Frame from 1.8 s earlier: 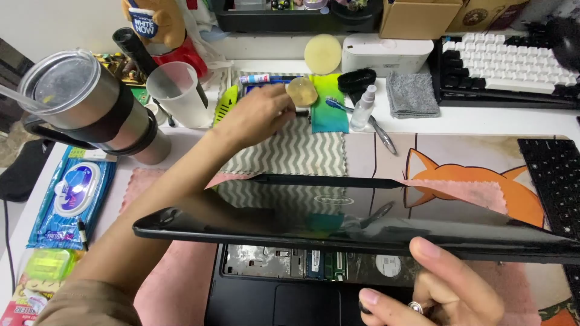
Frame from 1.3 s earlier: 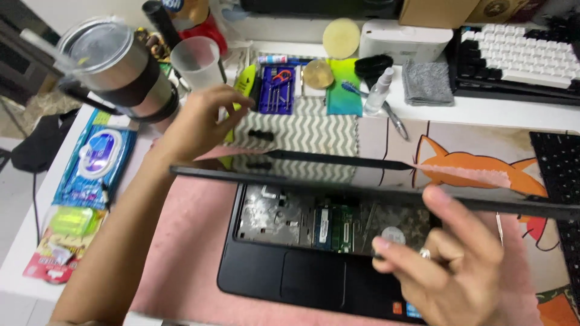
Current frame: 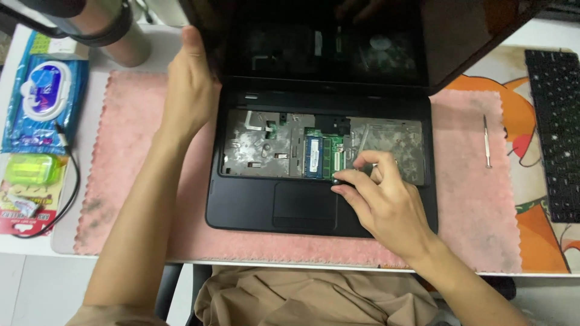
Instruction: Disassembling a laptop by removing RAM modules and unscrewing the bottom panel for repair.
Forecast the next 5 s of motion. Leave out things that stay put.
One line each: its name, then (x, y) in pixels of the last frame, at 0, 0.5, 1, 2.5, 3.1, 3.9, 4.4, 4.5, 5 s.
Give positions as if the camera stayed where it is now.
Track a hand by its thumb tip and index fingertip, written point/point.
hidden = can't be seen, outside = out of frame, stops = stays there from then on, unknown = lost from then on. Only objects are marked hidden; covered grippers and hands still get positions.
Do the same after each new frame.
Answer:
silver precision screwdriver: (374, 168) (392, 153) (412, 137) (349, 147) (351, 147) (362, 162) (357, 170) (357, 170) (368, 166)
small round black cap: (336, 181) (449, 134) hidden (436, 128) stops
left hand: (188, 35)/(211, 73) (274, 100)/(256, 111) (290, 108)/(272, 119) (297, 124)/(291, 124) (296, 125)/(290, 125) (300, 133)/(304, 128) (295, 135)/(309, 131) (295, 133)/(309, 131) (297, 132)/(309, 125)
right hand: (339, 186)/(343, 175) (449, 138)/(454, 127) (408, 147)/(399, 116) (332, 148)/(340, 146) (333, 149)/(344, 146) (332, 161)/(351, 164) (326, 173)/(348, 176) (326, 173)/(347, 176) (335, 165)/(354, 173)

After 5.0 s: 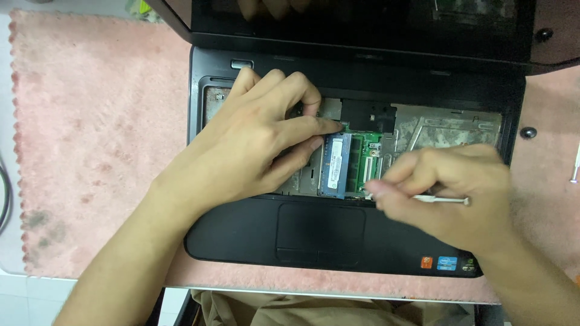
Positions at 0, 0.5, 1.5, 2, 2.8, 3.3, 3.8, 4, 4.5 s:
silver precision screwdriver: (420, 197) (417, 158) (424, 157) (409, 192) (422, 164) (413, 152) (413, 145) (429, 147) (416, 158)
left hand: (317, 137)/(336, 124) (327, 148)/(325, 132) (344, 211)/(344, 128) (341, 218)/(339, 128) stops
right hand: (370, 186)/(398, 203) (382, 140)/(413, 161) (387, 133)/(414, 158) (369, 174)/(410, 198) (383, 148)/(414, 171) (379, 137)/(413, 156) (384, 129)/(417, 151) (399, 120)/(431, 154) (390, 135)/(421, 167)

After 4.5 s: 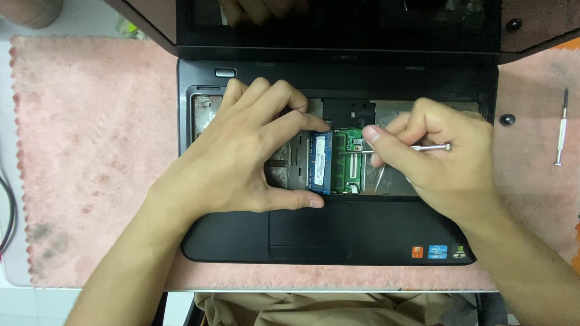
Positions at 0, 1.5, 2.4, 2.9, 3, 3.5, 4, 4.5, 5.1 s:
blue and green RAM modules: (324, 161) (332, 164) (340, 164) (343, 176) (340, 178) (341, 163) (368, 153) (297, 112) (288, 116)
silver precision screwdriver: (395, 149) (409, 148) (422, 139) (451, 122) (452, 123) (457, 114) (500, 113) (426, 159) (376, 181)
left hand: (325, 211)/(323, 125) (345, 205)/(338, 129) (341, 180)/(357, 135) (315, 172)/(361, 176) (316, 164)/(357, 175) (328, 155)/(351, 160) (363, 169)/(374, 148) (290, 128)/(317, 93) (318, 126)/(317, 95)
right hand: (369, 129)/(400, 158) (385, 122)/(418, 154) (398, 114)/(437, 141) (437, 96)/(478, 125) (438, 96)/(477, 125) (447, 86)/(484, 117) (528, 58)/(506, 120) (390, 148)/(386, 173) (354, 176)/(365, 189)

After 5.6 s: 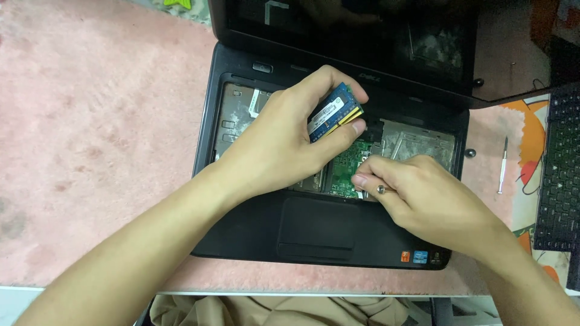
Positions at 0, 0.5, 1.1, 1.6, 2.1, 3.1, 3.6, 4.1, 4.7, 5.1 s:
blue and green RAM modules: (334, 113) (334, 112) (334, 115) (334, 115) (334, 115) (331, 113) (329, 116) (332, 120) (354, 165) (373, 172)
silver precision screwdriver: (378, 189) (387, 195) (381, 191) (373, 190) (377, 183) (353, 185) (385, 180) (390, 198) (420, 165) (418, 186)
left hand: (362, 126)/(362, 103) (361, 127)/(362, 105) (360, 131)/(360, 108) (357, 131)/(359, 108) (356, 131)/(358, 107) (354, 128)/(357, 106) (353, 131)/(356, 109) (360, 139)/(362, 107) (355, 185)/(385, 116) (357, 187)/(408, 138)
right hand: (364, 181)/(370, 195) (365, 186)/(366, 195) (357, 189)/(375, 206) (360, 193)/(369, 203) (360, 193)/(367, 201) (347, 200)/(382, 197) (372, 187)/(378, 196) (369, 206)/(372, 206) (379, 160)/(377, 133) (384, 184)/(381, 157)

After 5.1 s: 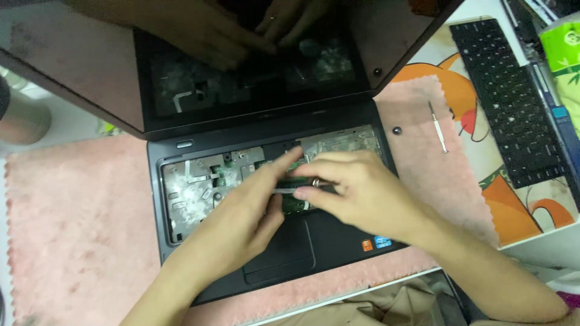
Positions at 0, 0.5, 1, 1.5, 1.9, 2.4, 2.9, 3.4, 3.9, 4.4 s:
black Dell laptop: (265, 136) (265, 136) (269, 139) (280, 182) (288, 188) (293, 186) (294, 189) (301, 190) (289, 184) (288, 183)
blue and green RAM modules: (290, 187) (413, 107) (405, 98) (426, 54) (332, 42) (253, 63) (255, 68) stops
silver precision screwdriver: (326, 185) (462, 127) (437, 105) (473, 57) (379, 24) (268, 41) (264, 52) (313, 36) (504, 103) hidden
left hand: (280, 205)/(299, 152) (282, 191)/(299, 153) (54, 48)/outside (33, 199)/(66, 177) (44, 277)/outside (139, 219)/(120, 177) (144, 220)/(127, 180) (147, 219)/(132, 178) (202, 231)/(202, 222) (310, 280)/(299, 235)
right hand: (297, 194)/(288, 174) (423, 124)/(430, 108) (415, 105)/(414, 97) (433, 66)/(434, 47) (342, 45)/(339, 33) (257, 62)/(257, 53) (259, 65)/(259, 57) (295, 57)/(296, 50) (498, 99)/(478, 88) (511, 145)/(488, 111)

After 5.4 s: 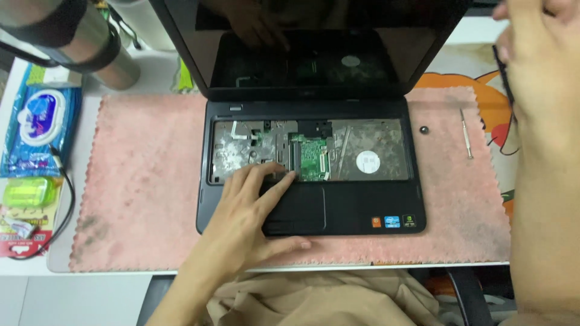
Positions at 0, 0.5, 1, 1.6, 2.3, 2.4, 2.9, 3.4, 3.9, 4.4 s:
silver precision screwdriver: hidden (458, 141) (449, 150) (446, 146) (446, 146) (446, 146) (446, 146) (450, 149) (442, 156) (350, 144)
left hand: (312, 242)/(294, 170) (305, 245)/(300, 176) (309, 242)/(300, 178) (306, 242)/(300, 177) (287, 232)/(281, 176) (290, 238)/(283, 176) (310, 241)/(299, 175) (314, 238)/(307, 176) (314, 241)/(305, 177) (321, 242)/(307, 179)
right hand: outside/(506, 15) (457, 114)/(446, 120) (441, 145)/(455, 120) (410, 182)/(412, 157) (351, 238)/(346, 206) (351, 238)/(352, 213) (368, 214)/(368, 180) (444, 149)/(449, 131) (448, 148)/(445, 153) (351, 138)/(347, 128)

